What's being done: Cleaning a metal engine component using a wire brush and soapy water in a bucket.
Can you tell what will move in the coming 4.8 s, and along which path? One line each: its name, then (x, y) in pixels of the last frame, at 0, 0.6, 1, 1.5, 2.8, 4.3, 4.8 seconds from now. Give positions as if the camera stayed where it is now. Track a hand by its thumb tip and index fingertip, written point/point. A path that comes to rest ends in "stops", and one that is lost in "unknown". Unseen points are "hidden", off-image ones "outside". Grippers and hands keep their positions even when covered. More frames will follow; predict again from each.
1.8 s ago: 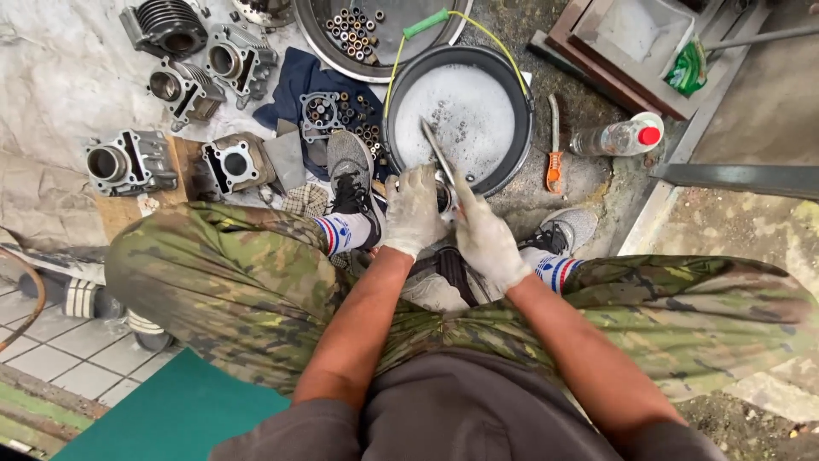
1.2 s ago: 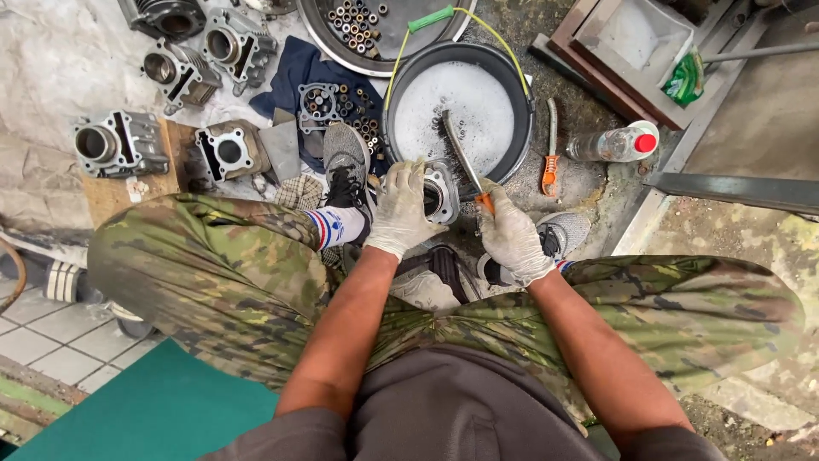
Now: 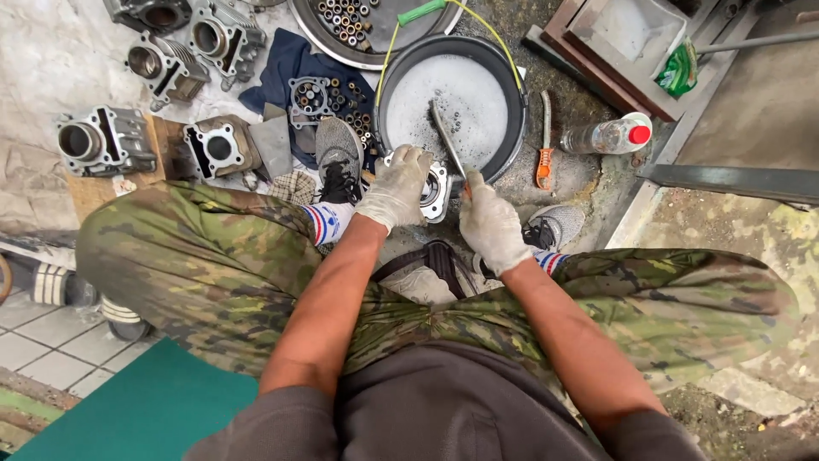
orange-handled wire brush: (458, 166) (465, 162) (472, 183) (487, 163) (480, 170) (466, 146) (488, 167)
right hand: (457, 197)/(462, 177) (458, 200)/(463, 180) (468, 217)/(472, 208) (495, 173)/(481, 174) (466, 189)/(475, 196) (467, 163)/(472, 167) (476, 186)/(482, 191)

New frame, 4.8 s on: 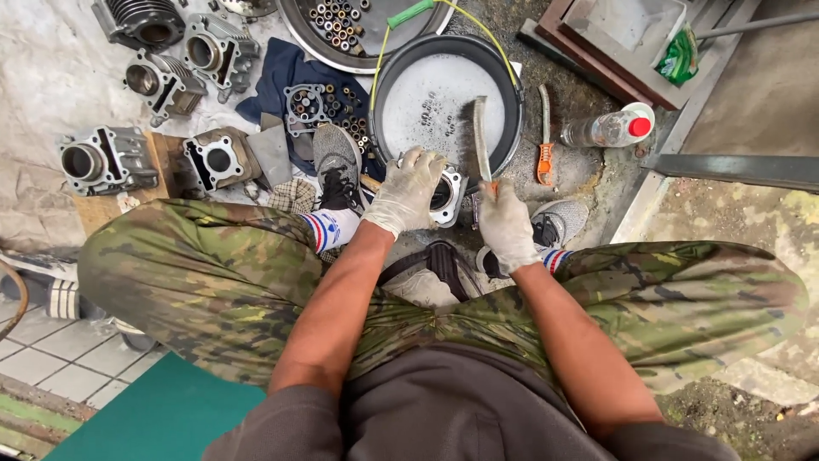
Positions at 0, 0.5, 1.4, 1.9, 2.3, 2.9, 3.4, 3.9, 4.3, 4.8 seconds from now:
orange-handled wire brush: (484, 168) (489, 184) (482, 157) (482, 163) (488, 179) (496, 185) (483, 184) (482, 172) (477, 165) (479, 181)
silver finned engine cylinder block: (436, 195) (436, 195) (438, 193) (437, 191) (435, 196) (433, 179) (431, 176) (428, 172) (432, 186) (437, 186)
left hand: (431, 227)/(442, 162) (432, 227)/(444, 161) (431, 228)/(442, 163) (431, 225)/(441, 158) (427, 230)/(441, 163) (446, 213)/(415, 152) (447, 209)/(409, 152) (452, 206)/(403, 148) (413, 229)/(441, 147) (429, 227)/(440, 159)
right hand: (472, 188)/(479, 192) (481, 206)/(485, 212) (479, 174)/(474, 176) (470, 181)/(473, 191) (476, 196)/(481, 203) (489, 205)/(491, 211) (472, 200)/(476, 207) (472, 188)/(477, 194) (479, 180)/(478, 189) (470, 193)/(471, 203)

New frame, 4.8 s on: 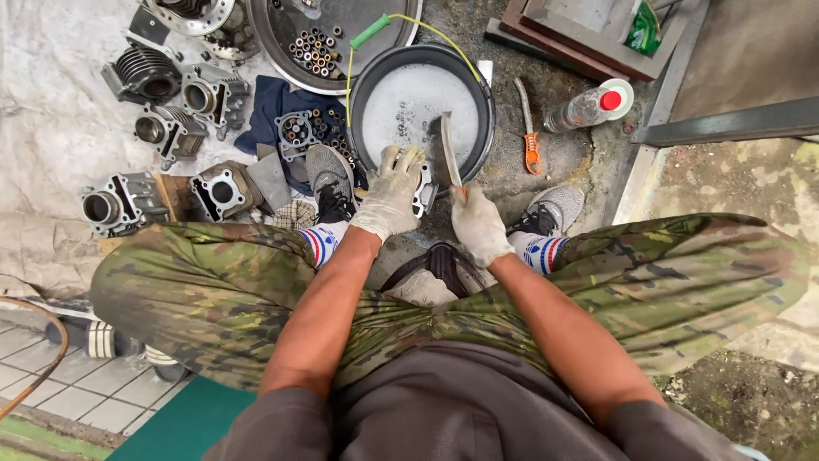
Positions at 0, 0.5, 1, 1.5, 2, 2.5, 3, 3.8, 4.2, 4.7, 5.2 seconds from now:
orange-handled wire brush: (454, 177) (454, 178) (450, 193) (457, 168) (456, 186) (451, 177) (460, 190) (467, 196) (466, 195) (485, 159) (487, 150)
silver finned engine cylinder block: (417, 188) (414, 183) (409, 183) (412, 182) (413, 181) (413, 179) (412, 181) (420, 179) (421, 177) (421, 170) (444, 165)
left hand: (415, 229)/(417, 163) (424, 220)/(413, 162) (417, 221)/(406, 153) (424, 220)/(404, 147) (430, 218)/(405, 148) (425, 215)/(407, 150) (426, 217)/(407, 151) (441, 219)/(405, 143) (441, 216)/(411, 146) (422, 165)/(397, 133) (416, 140)/(408, 125)
right hand: (446, 190)/(452, 200) (443, 198)/(455, 200) (449, 217)/(458, 216) (466, 179)/(452, 190) (454, 205)/(458, 218) (443, 190)/(448, 200) (451, 206)/(461, 215) (466, 202)/(469, 212) (458, 203)/(463, 209) (476, 166)/(471, 168) (479, 158)/(476, 157)

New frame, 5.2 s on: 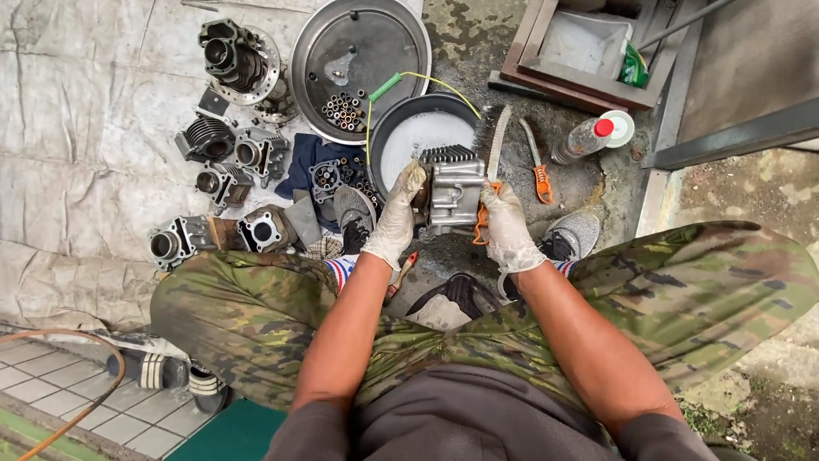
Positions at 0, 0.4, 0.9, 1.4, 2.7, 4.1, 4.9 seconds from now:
orange-handled wire brush: (491, 177) (490, 171) (491, 171) (491, 163) (469, 207) (486, 206) (487, 194)
silver finned engine cylinder block: (452, 191) (450, 192) (458, 202) (462, 197) (413, 183) (422, 196) (422, 198)
left hand: (423, 168)/(418, 158) (425, 174)/(417, 159) (442, 214)/(416, 168) (449, 200)/(426, 174) (412, 183)/(405, 191) (418, 166)/(426, 183) (403, 175)/(410, 194)
right hand: (484, 184)/(483, 184) (479, 180)/(481, 174) (482, 179)/(480, 182) (487, 174)/(483, 173) (476, 224)/(487, 219) (515, 226)/(489, 193) (509, 212)/(491, 188)

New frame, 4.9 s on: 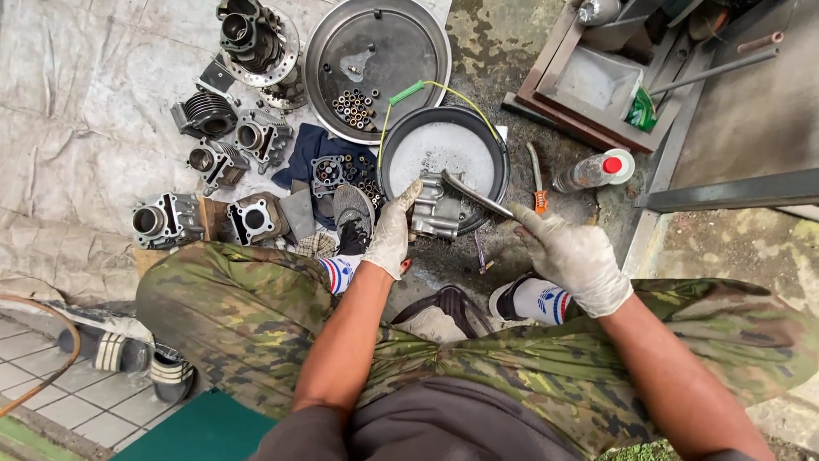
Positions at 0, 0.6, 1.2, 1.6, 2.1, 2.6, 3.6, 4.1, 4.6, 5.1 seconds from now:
orange-handled wire brush: (507, 213) (507, 238) (511, 232) (497, 249) (495, 254) (500, 248) (581, 174) (570, 170) (528, 183) (482, 202)
silver finned engine cylinder block: (436, 206) (436, 216) (438, 214) (437, 211) (440, 211) (438, 214) (448, 185) (439, 171) (438, 180) (437, 171)
left hand: (422, 181)/(424, 200) (428, 189)/(426, 201) (430, 193)/(428, 201) (428, 189)/(427, 198) (430, 196)/(427, 201) (428, 193)/(426, 199) (452, 172)/(433, 177) (459, 170)/(424, 167) (420, 163)/(424, 174) (416, 167)/(420, 171)
right hand: (527, 233)/(511, 207) (541, 251)/(512, 221) (536, 248)/(513, 221) (526, 263)/(501, 235) (524, 265)/(492, 235) (530, 265)/(499, 234) (601, 200)/(595, 177) (582, 198)/(591, 168) (547, 211)/(539, 184) (504, 220)/(488, 187)

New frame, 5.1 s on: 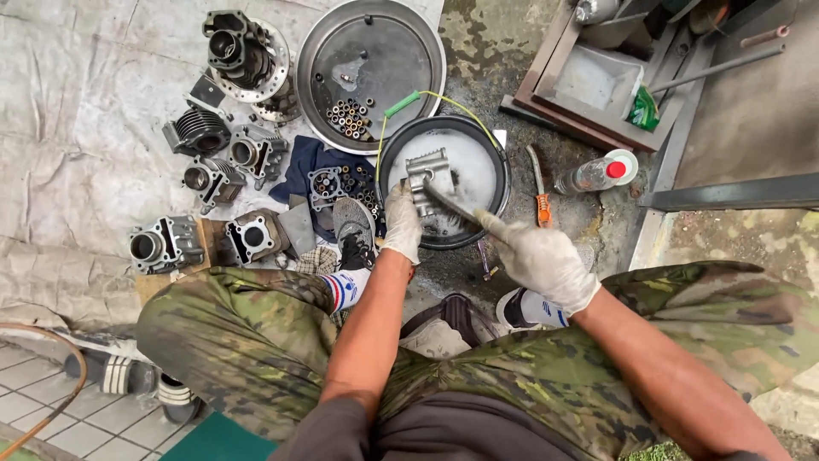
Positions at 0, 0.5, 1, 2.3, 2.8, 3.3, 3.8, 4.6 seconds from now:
orange-handled wire brush: (477, 220) (505, 213) (493, 205) (520, 203) (483, 217) (493, 210) (488, 208) (456, 235)
silver finned engine cylinder block: (431, 183) (433, 189) (439, 177) (457, 200) (453, 229) (455, 240) stops
left hand: (409, 180)/(414, 183) (415, 178)/(417, 185) (418, 181)/(422, 188) (435, 187)/(438, 196) (444, 212)/(450, 206) (451, 220)/(451, 219) (454, 221)/(437, 207) (461, 263)/(440, 225)
right hand: (501, 238)/(483, 204) (527, 248)/(505, 204) (516, 240)/(496, 199) (521, 224)/(522, 196) (494, 244)/(491, 215) (492, 225)/(494, 210) (479, 223)/(485, 207) (471, 263)/(467, 243)

